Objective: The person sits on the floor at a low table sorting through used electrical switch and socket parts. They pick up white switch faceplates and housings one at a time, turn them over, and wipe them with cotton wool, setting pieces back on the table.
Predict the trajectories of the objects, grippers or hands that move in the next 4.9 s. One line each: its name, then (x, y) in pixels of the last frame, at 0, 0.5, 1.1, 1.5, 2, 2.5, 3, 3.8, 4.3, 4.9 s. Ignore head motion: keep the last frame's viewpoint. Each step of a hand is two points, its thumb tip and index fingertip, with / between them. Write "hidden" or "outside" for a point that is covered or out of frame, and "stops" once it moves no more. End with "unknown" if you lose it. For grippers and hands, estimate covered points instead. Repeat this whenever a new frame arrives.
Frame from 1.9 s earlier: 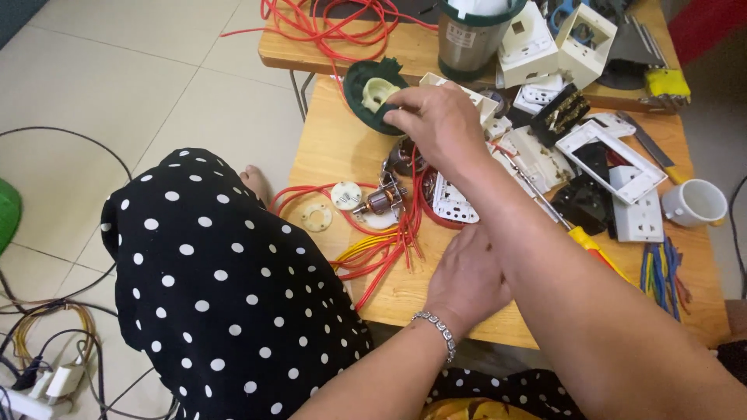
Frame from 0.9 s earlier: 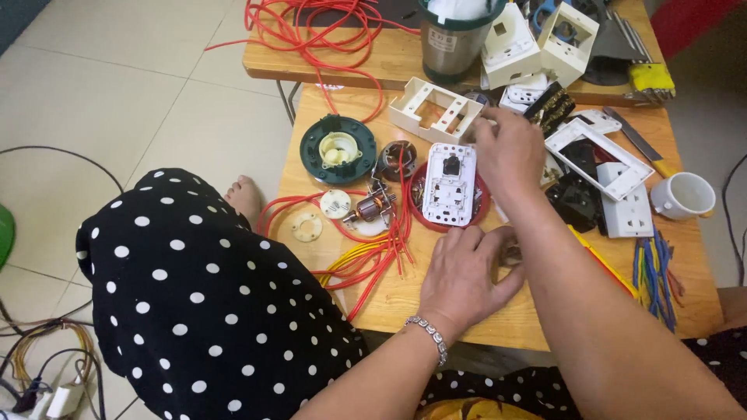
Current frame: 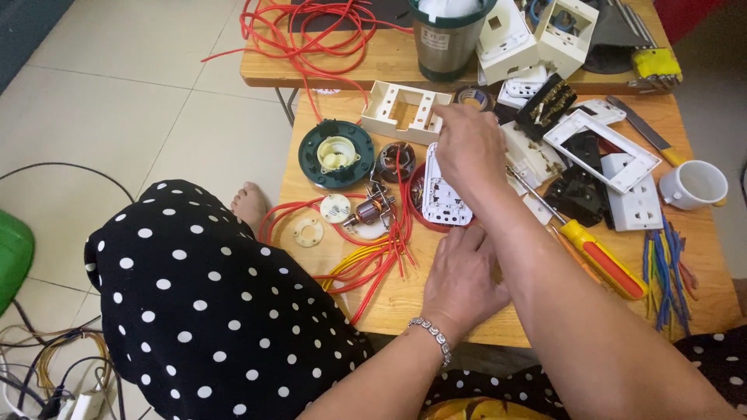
cream rectangular socket box: (405, 113) (392, 98) stops
steel jar with green rim: (448, 36) (448, 36) (448, 36) (442, 17) (450, 46) (449, 46) (450, 44) stops
wad of white cotton wool: (448, 7) (448, 7) (448, 7) (448, 7) (448, 7) (449, 40) (448, 45) (473, 39) (461, 37) (460, 34)
left hand: (515, 271)/(503, 248) (522, 266)/(512, 234) (517, 262)/(507, 230) (516, 256)/(513, 233) (463, 124)/(448, 86) (430, 95)/(418, 61) (433, 96)/(422, 67) (451, 82)/(444, 34) (434, 68)/(435, 66) (420, 55)/(422, 70)
right hand: (451, 127)/(432, 111) (507, 131)/(507, 108) (503, 104)/(509, 51) (460, 61)/(463, 1) (494, 80)/(486, 61) (454, 75)/(447, 52) (454, 74)/(451, 30) (485, 55)/(477, 44) (478, 57)/(472, 35) (492, 31)/(479, 39)

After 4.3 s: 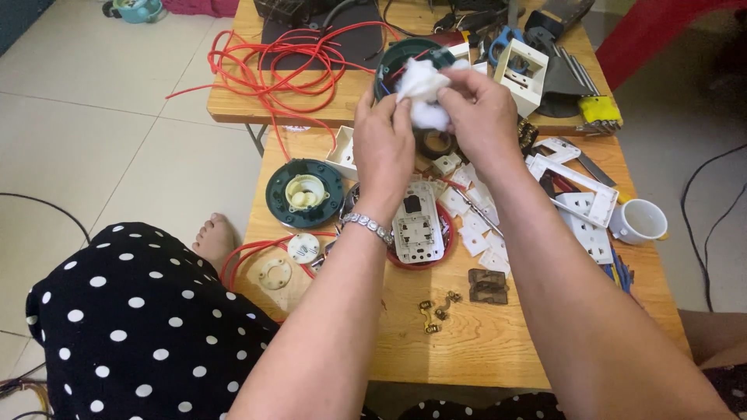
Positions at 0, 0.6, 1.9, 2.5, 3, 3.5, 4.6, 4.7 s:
steel jar with green rim: (418, 84) (418, 84) (418, 84) (422, 103) (422, 100) (409, 86) (392, 74) (392, 74)
wad of white cotton wool: (424, 91) (426, 88) (395, 116) (356, 96) (395, 147) (389, 124) (425, 124) (437, 138)
left hand: (404, 105)/(405, 102) (390, 94)/(394, 105) (389, 116)/(389, 116) (334, 96)/(346, 94) (397, 143)/(371, 125) (381, 117)/(385, 125) (433, 108)/(426, 109) (452, 129)/(443, 128)
right hand: (446, 96)/(441, 75) (459, 73)/(447, 78) (418, 116)/(413, 110) (424, 115)/(425, 113) (427, 109)/(413, 101) (464, 86)/(441, 83) (466, 127)/(452, 138) (458, 142)/(444, 156)

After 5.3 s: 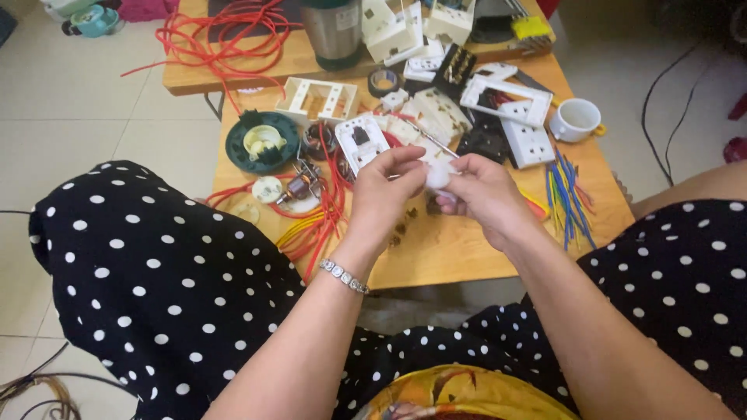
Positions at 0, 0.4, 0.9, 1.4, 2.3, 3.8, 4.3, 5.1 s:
wad of white cotton wool: (438, 174) (429, 178) (431, 177) (430, 174) (446, 173) (572, 113) (596, 96) (589, 95)
white rectangular faceplate frame: (505, 100) (505, 100) (505, 100) (505, 100) (505, 100) (505, 100) (505, 100) (520, 37)
left hand: (425, 172)/(421, 151) (421, 181)/(416, 167) (423, 178)/(418, 166) (423, 185)/(418, 167) (434, 186)/(428, 168) (458, 161)/(459, 148) (453, 129)/(454, 116) (491, 58)/(487, 52)
right hand: (437, 177)/(441, 172) (427, 182)/(427, 180) (430, 187)/(437, 176) (443, 170)/(436, 163) (443, 180)/(446, 170) (576, 113)/(591, 109) (597, 100)/(607, 94) (594, 97)/(596, 90)

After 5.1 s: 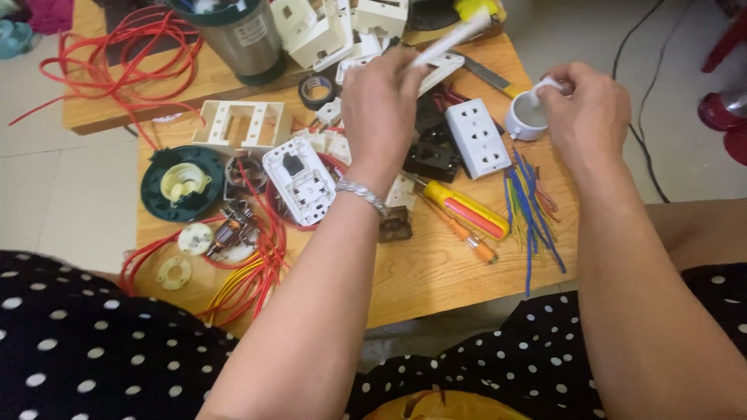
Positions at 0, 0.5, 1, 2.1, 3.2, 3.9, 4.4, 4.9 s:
wad of white cotton wool: (545, 89) (545, 90) (548, 85) (551, 87) (525, 97) (537, 92) (552, 82) (551, 86)
white rectangular faceplate frame: (449, 41) (382, 133) (364, 221) (380, 210) (390, 246) stops
left hand: (421, 68)/(416, 60) (350, 156)/(366, 152) (335, 231)/(350, 227) (364, 227)/(367, 216) (353, 257)/(350, 236) (353, 258)/(353, 239) stops
right hand: (551, 90)/(552, 82) (549, 97)/(555, 87) (553, 91)/(560, 83) (556, 96)/(559, 80) (534, 92)/(532, 83) (547, 86)/(544, 82) (559, 99)/(557, 75) (557, 98)/(553, 78)

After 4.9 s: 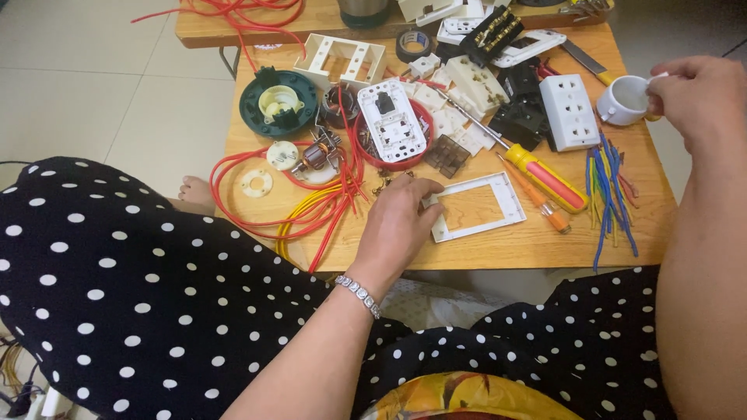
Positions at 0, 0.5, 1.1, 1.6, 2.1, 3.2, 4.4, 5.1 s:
wad of white cotton wool: (657, 81) (665, 70) (648, 82) (636, 85) hidden (466, 189) (440, 198) hidden
left hand: (437, 210)/(438, 194) (438, 210)/(437, 187) (436, 209)/(427, 182) (442, 211)/(431, 182) (449, 217)/(435, 181) (461, 245)/(426, 189) (463, 242)/(435, 189) (463, 240)/(433, 189)
right hand: (661, 93)/(661, 72) (671, 70)/(672, 62) (658, 85)/(660, 82) (644, 89)/(652, 81) (634, 84)/(641, 76) (471, 194)/(472, 188) (447, 205)/(448, 202) (453, 206)/(455, 204)

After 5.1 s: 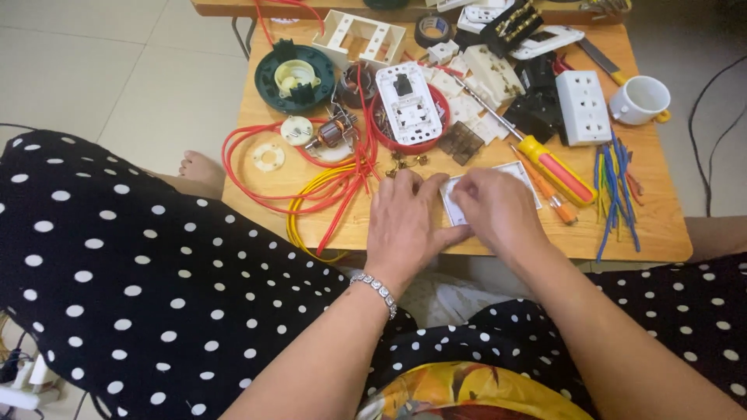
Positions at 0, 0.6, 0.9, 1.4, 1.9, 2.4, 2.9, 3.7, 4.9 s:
right hand: (459, 197)/(461, 195) (462, 212)/(462, 213) (464, 214)/(462, 213) (456, 204)/(451, 197) (452, 198)/(451, 193) (461, 218)/(456, 217) (457, 202)/(459, 205) (471, 215)/(470, 212) (473, 227)/(482, 222)

